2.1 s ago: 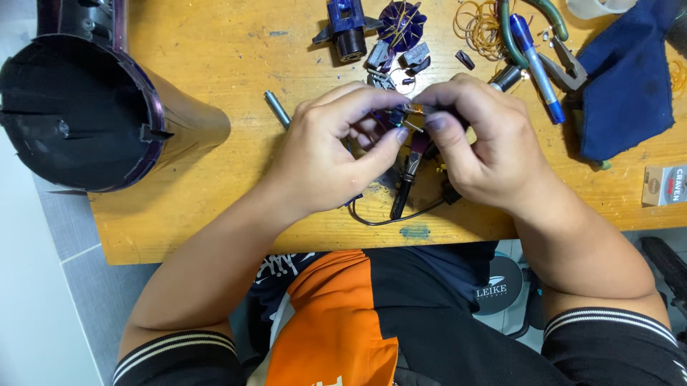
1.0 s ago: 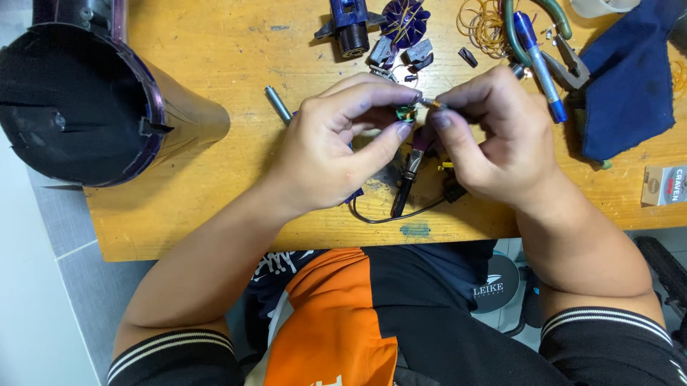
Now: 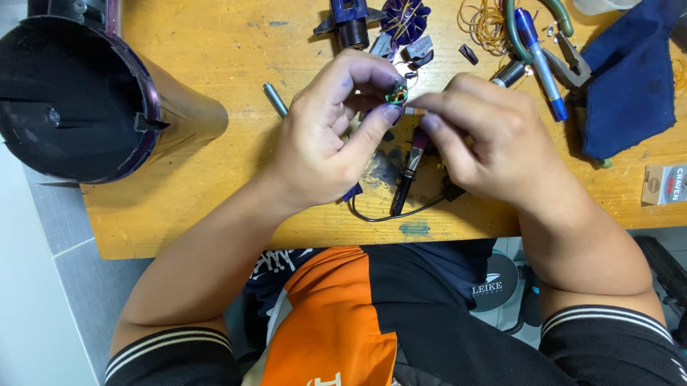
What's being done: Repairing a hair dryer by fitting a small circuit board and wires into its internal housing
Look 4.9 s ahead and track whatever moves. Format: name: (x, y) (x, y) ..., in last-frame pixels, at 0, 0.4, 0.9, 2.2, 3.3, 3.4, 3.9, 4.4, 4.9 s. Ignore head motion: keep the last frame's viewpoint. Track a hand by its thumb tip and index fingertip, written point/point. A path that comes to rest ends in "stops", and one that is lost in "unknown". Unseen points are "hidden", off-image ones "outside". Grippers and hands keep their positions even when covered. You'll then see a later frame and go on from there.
thin brush with copper-coloured tip: (423, 112) (469, 87) (430, 129) (427, 112) (442, 146) (477, 86) (443, 118) (418, 162) (464, 96)
small green circuit board: (396, 95) (418, 121) (416, 113) (410, 106) (402, 106) (412, 120) (409, 143) (398, 116) (407, 114)
left hand: (390, 109)/(394, 80) (407, 129)/(422, 111) (401, 124)/(406, 97) (401, 115)/(415, 88) (397, 118)/(408, 90) (403, 136)/(415, 89) (400, 154)/(418, 129) (395, 129)/(405, 103) (402, 126)/(413, 99)
right hand: (428, 116)/(413, 104) (453, 86)/(458, 75) (422, 138)/(422, 116) (428, 124)/(425, 109) (458, 139)/(429, 125) (469, 84)/(470, 76) (432, 123)/(432, 108) (418, 167)/(405, 149) (472, 98)/(447, 82)

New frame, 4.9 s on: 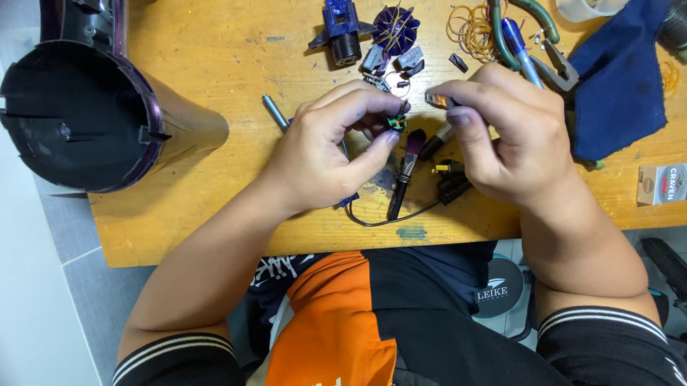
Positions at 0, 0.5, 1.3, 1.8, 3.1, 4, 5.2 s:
thin brush with copper-coloured tip: (451, 104) (440, 99) (434, 112) (420, 117) (445, 118) (424, 140) (425, 111)
right hand: (458, 106)/(435, 91) (440, 102)/(442, 96) (427, 111)/(420, 109) (423, 123)/(420, 110) (445, 118)/(437, 106) (427, 149)/(433, 130) (432, 115)/(424, 109)

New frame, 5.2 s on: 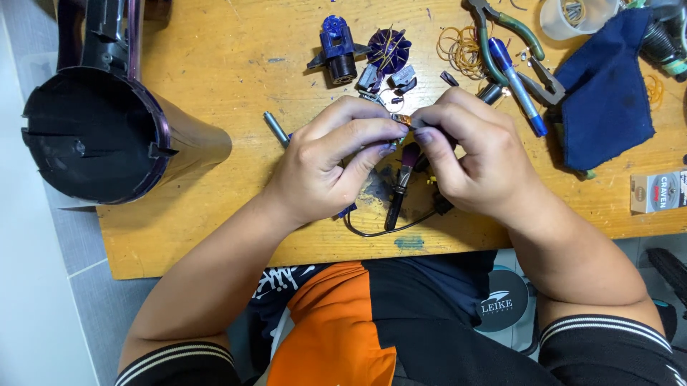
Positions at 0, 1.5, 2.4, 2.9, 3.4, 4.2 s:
small green circuit board: (394, 143) (385, 131) (385, 131) (384, 132) (390, 124) (385, 135)
left hand: (386, 141)/(400, 130) (389, 138)/(385, 122) (388, 145)/(384, 118) (390, 152)/(388, 120) (387, 140)/(396, 106) (390, 151)/(381, 123)
right hand: (422, 128)/(416, 122) (416, 131)/(419, 108) (428, 136)/(406, 117) (421, 140)/(410, 120) (423, 126)/(428, 116) (411, 137)/(419, 127)

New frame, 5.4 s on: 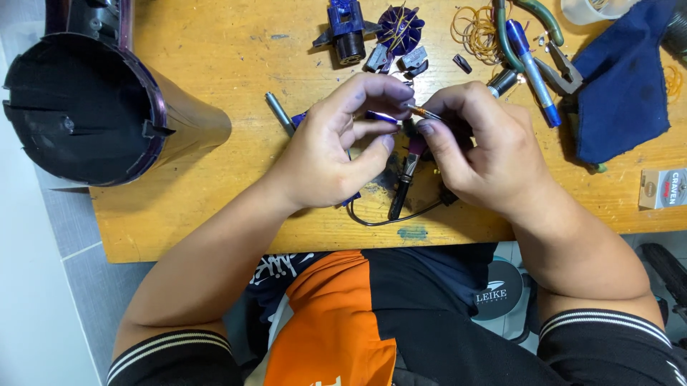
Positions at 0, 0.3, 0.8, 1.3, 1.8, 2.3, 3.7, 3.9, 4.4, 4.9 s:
thin brush with copper-coloured tip: (433, 116) (432, 117) (442, 134) (448, 135) (448, 150) (449, 162) (424, 193) (434, 169) (461, 101) (441, 146)
left hand: (391, 137)/(409, 95) (396, 135)/(408, 100) (398, 130)/(402, 145) (401, 139)/(411, 129) (407, 152)/(413, 144) (408, 178)/(440, 109) (408, 157)/(420, 154) (405, 155)/(419, 153) stops
right hand: (429, 123)/(434, 113) (429, 124)/(429, 105) (447, 137)/(458, 120) (472, 134)/(469, 114) (474, 151)/(481, 151) (454, 172)/(464, 156) (437, 203)/(427, 187) (468, 149)/(477, 142) (474, 118)/(476, 102) (483, 140)/(471, 134)

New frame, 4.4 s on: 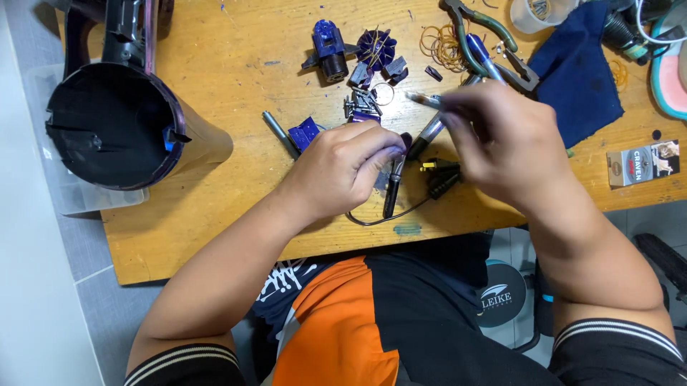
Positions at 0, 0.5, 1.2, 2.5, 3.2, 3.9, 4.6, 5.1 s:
thin brush with copper-coloured tip: (434, 102) (422, 143) (408, 191) (403, 194) (436, 95) hidden hidden (401, 193)
shiny purple cylindrical part: (364, 118) (364, 118) (364, 118) (385, 157) (365, 187) stops
left hand: (390, 150)/(400, 147) (389, 150)/(400, 149) (388, 144)/(395, 147) (383, 141)/(390, 145) (375, 141)/(385, 139) stops
right hand: (446, 115)/(447, 102) (456, 132)/(446, 129) (426, 187)/(418, 192) (425, 191)/(417, 198) (449, 98)/(445, 91) (431, 165)/(409, 160) (469, 85)/(459, 89) (419, 193)/(403, 189)

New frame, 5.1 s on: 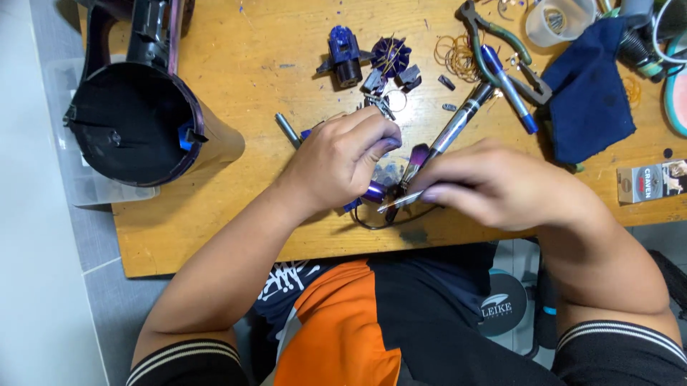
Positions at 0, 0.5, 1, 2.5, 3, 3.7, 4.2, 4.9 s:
thin brush with copper-coloured tip: (410, 198) (411, 193) (460, 74) hidden (451, 167) hidden hidden (436, 196)
left hand: (387, 142)/(394, 143) (380, 150)/(393, 149) (387, 140)/(392, 144) (403, 116)/(406, 119) (416, 81)/(420, 88) (427, 88)/(427, 97) (429, 89)/(428, 98) (418, 102)/(419, 112)
right hand: (429, 199)/(413, 194) (426, 196)/(431, 196) (483, 73)/(472, 71) (474, 57)/(466, 55) (470, 165)/(457, 161) (558, 106)/(505, 107) (462, 160)/(441, 145) (457, 198)/(437, 186)

